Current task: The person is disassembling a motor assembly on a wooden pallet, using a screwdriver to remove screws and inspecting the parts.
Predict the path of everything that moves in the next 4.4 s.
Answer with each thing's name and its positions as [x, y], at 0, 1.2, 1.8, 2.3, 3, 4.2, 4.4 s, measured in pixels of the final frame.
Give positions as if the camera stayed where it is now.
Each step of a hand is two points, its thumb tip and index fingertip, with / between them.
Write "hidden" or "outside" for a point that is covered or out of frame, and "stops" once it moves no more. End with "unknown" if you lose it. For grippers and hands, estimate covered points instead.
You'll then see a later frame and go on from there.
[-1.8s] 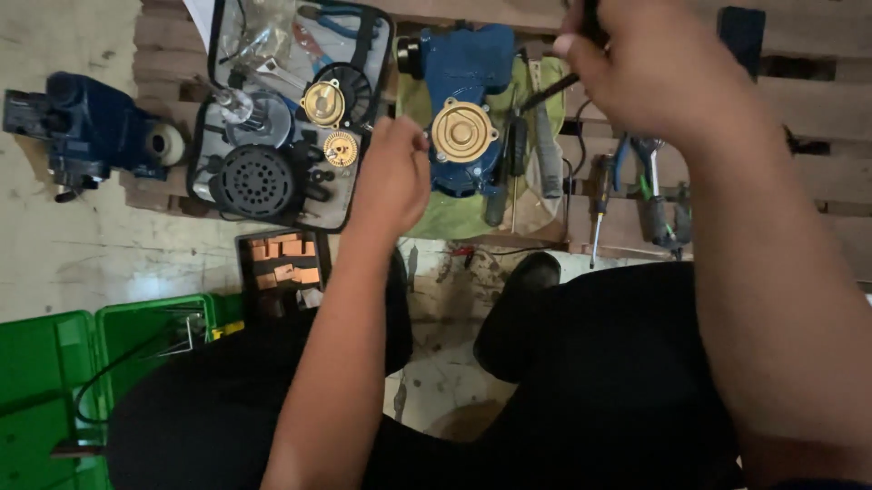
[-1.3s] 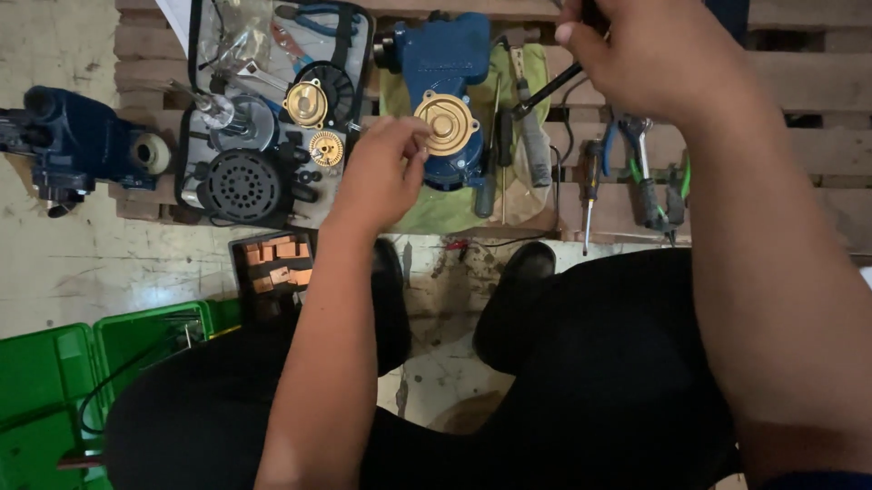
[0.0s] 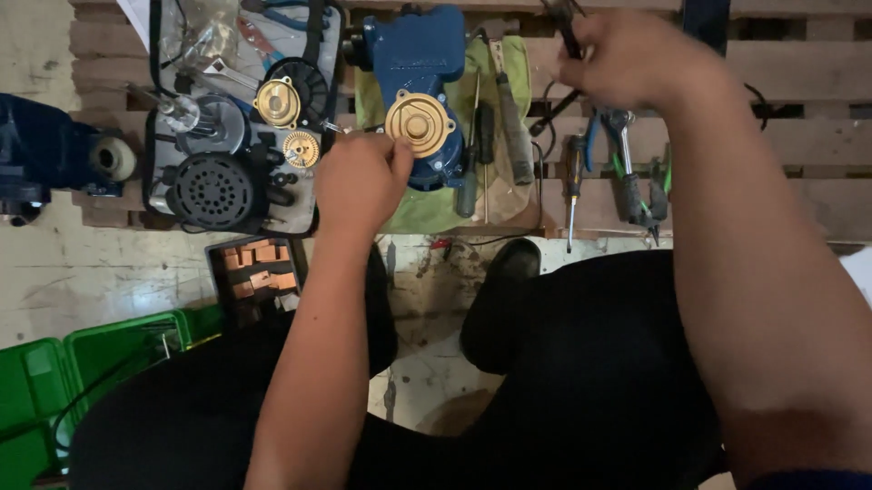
round brass impeller cover: [418, 124] [418, 124] [418, 124] [407, 132] [401, 119] [562, 53] [569, 54]
black three-way socket wrench: [575, 79] [532, 112] stops
left hand: [403, 140]/[386, 178] [401, 159]/[394, 172] [369, 191]/[367, 204] [376, 205]/[383, 195] [376, 210]/[379, 185] [406, 134]/[413, 145] [412, 129]/[415, 139]
right hand: [559, 68]/[565, 63] [573, 88]/[552, 77] [535, 80]/[529, 74] [419, 174]/[388, 86] [416, 150]/[390, 80] [557, 42]/[554, 48] [569, 22]/[564, 34]

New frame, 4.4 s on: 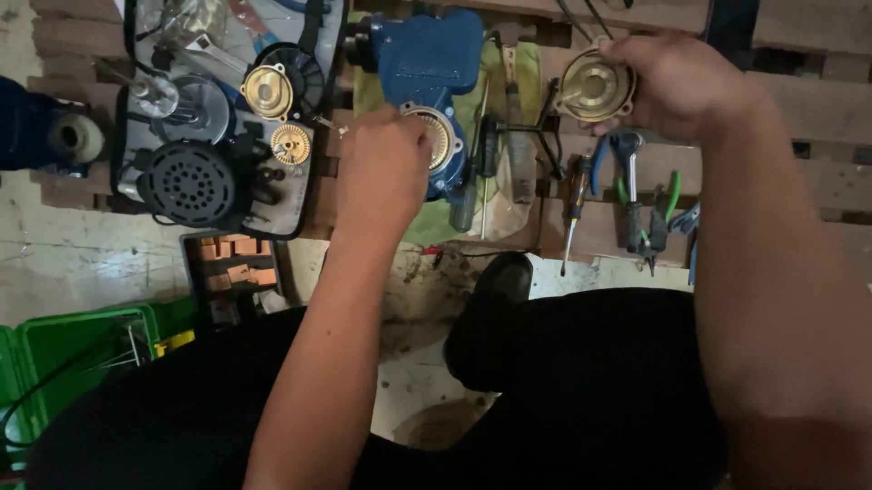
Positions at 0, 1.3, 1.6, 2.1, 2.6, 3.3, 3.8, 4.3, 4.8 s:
blue water pump motor assembly: [428, 93] [442, 70] [441, 51] [449, 66] [443, 85] [412, 174] [412, 174] [380, 116] [395, 115]
round brass impeller cover: [594, 87] [603, 15] outside outside stops
amber-handled screwdriver: [575, 207] [575, 207] [575, 207] [575, 207] [575, 211] [809, 178] [488, 227] [466, 213] [461, 203]
left hand: [414, 142]/[416, 153] [459, 81]/[428, 38] [464, 75]/[434, 37] [461, 78]/[433, 39] [437, 87]/[432, 49] [464, 141]/[499, 113] [431, 163]/[445, 160] [403, 178]/[412, 55] [431, 191]/[432, 68]
right hand: [596, 48]/[588, 59] [609, 7]/[620, 4] outside [621, 2]/[631, 5] [562, 196]/[593, 188] [789, 180]/outside [519, 259]/[533, 201] [483, 247]/[467, 202] [475, 239]/[462, 193]

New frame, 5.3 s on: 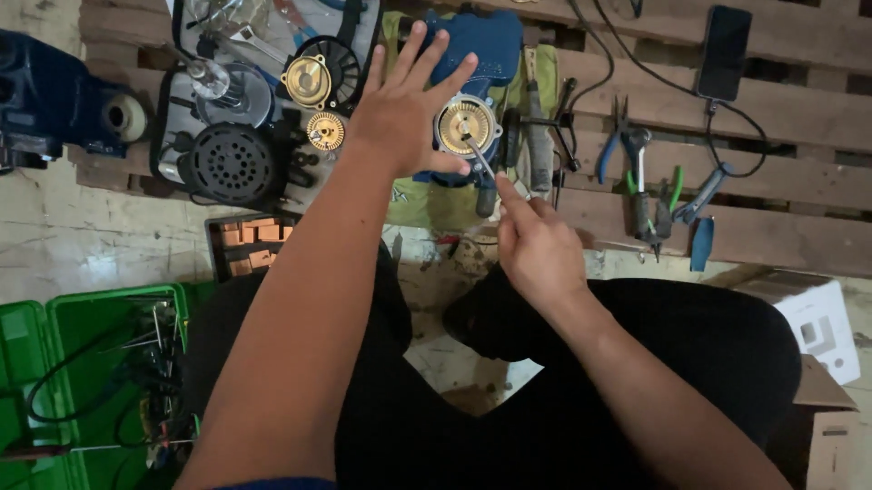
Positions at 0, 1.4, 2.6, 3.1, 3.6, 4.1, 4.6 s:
left hand: [465, 172]/[475, 60] [455, 180]/[468, 60] [492, 23]/[474, 12] [486, 14]/[465, 14] [483, 16]/[471, 7] unknown

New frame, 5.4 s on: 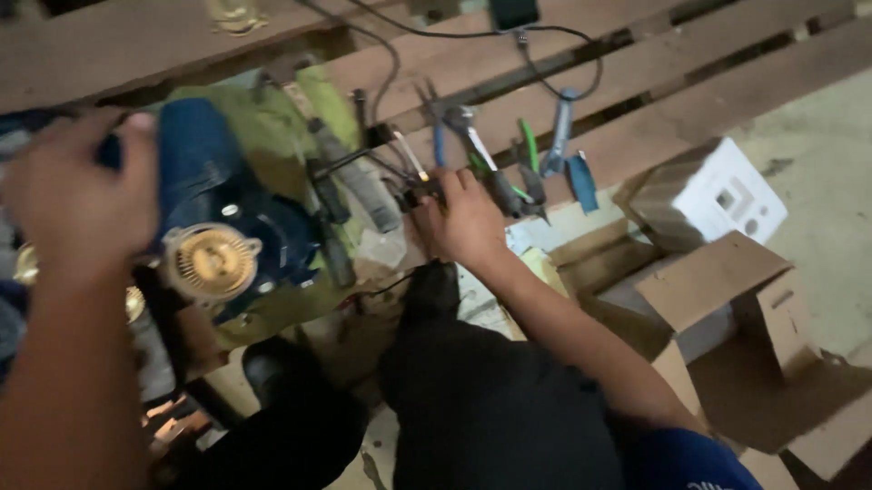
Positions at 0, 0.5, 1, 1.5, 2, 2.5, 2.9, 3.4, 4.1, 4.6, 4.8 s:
blue water pump motor assembly: [218, 211] [217, 206] [220, 207] [222, 202] [212, 204] [210, 201] [220, 198] [232, 198] [217, 186] [219, 196] [227, 191]
long screwdriver with dark green handle: [327, 231] [327, 231] [328, 214] [484, 190] [354, 313] [334, 332] [344, 337] [354, 324] [346, 312] [344, 315] [357, 308]
left hand: [139, 118]/[119, 113] [140, 111]/[120, 107] [146, 117]/[124, 110] [151, 116]/[144, 121] [137, 114]/[152, 164] [132, 116]/[150, 166] [141, 108]/[155, 156] [159, 107]/[154, 116] [151, 109]/[140, 118] [133, 112]/[135, 116] [157, 111]/[145, 121]
right hand: [429, 202]/[436, 181] [441, 249]/[441, 246] [331, 281]/[341, 238] [493, 267]/[487, 257] [379, 355]/[343, 293] [339, 365]/[339, 315] [347, 365]/[354, 339] [365, 354]/[360, 313] [361, 336]/[362, 317] [344, 334]/[354, 327] [357, 325]/[366, 315]

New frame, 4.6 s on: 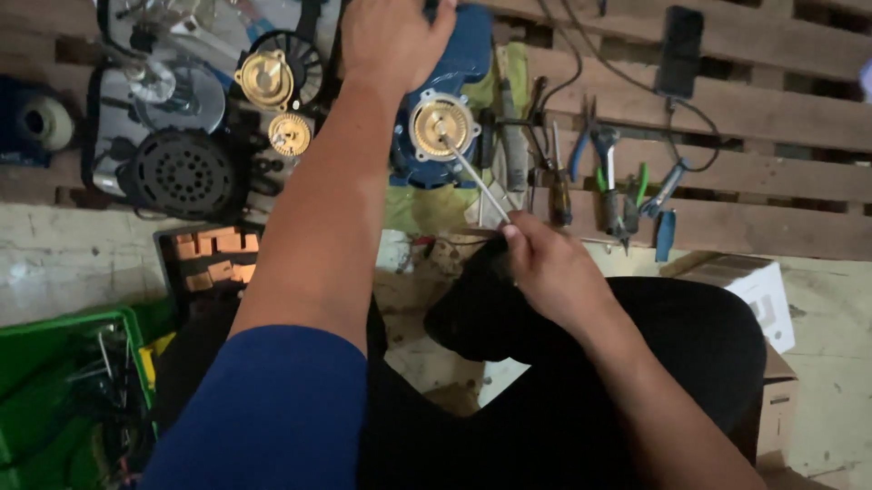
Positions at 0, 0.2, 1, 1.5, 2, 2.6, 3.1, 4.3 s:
blue water pump motor assembly: [443, 93] [449, 93] [445, 98] [441, 88] [443, 91] [426, 126] [439, 141] [436, 110]
long screwdriver with dark green handle: [508, 222] [506, 226] [500, 228] [491, 225] [498, 230] [497, 243] [498, 252] [500, 214]
left hand: outside/[431, 4] [458, 8]/[433, 10] [469, 3]/[418, 33] outside/[401, 44] outside/[387, 52] [373, 75]/[310, 73] [435, 102]/[417, 83] [436, 166]/[428, 80]
right hand: [511, 232]/[506, 236] [507, 236]/[506, 236] [501, 243]/[504, 237] [498, 235]/[492, 241] [503, 242]/[496, 246] [500, 250]/[489, 253] [500, 261]/[496, 263] [502, 218]/[496, 228]

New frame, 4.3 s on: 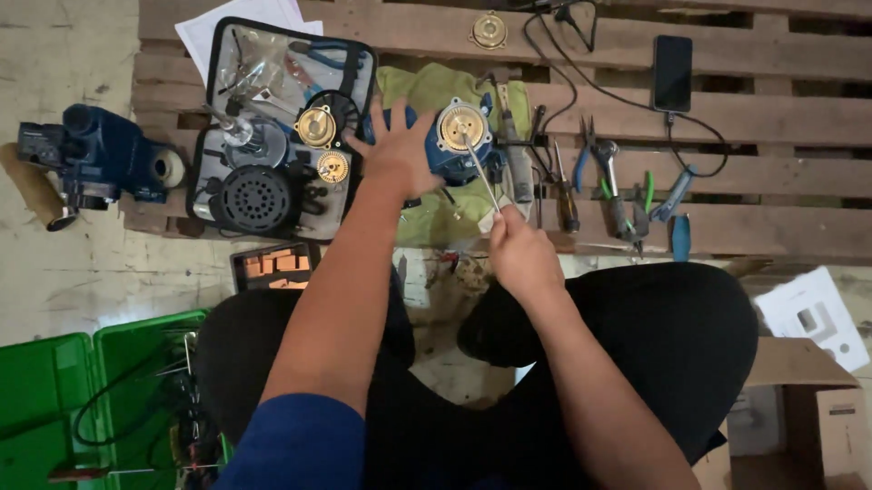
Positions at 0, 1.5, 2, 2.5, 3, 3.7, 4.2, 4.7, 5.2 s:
blue water pump motor assembly: [439, 133] [442, 123] [443, 119] [439, 149] [437, 152] [427, 136] stops
amber-handled screwdriver: [564, 192] [564, 192] [564, 192] [564, 192] [564, 192] [564, 192] [570, 183] [555, 153] [545, 151]
long screwdriver with dark green handle: [499, 214] [505, 184] [526, 168] [567, 170] [541, 175] [437, 140] [368, 152] [369, 155] [328, 122]
left hand: [441, 176]/[432, 112] [427, 156]/[443, 97] [428, 153]/[444, 96] [440, 180]/[458, 133] [389, 170]/[441, 111] [434, 148]/[435, 158] [364, 172]/[373, 163] [351, 180]/[365, 159] [377, 140]/[370, 166]
right hand: [499, 215]/[498, 227] [506, 188]/[511, 211] [529, 172]/[520, 197] [566, 165]/[555, 186] [538, 184]/[527, 178] [561, 158]/[564, 147] [569, 195]/[583, 190] [575, 168]/[571, 149] [569, 164]/[557, 138]

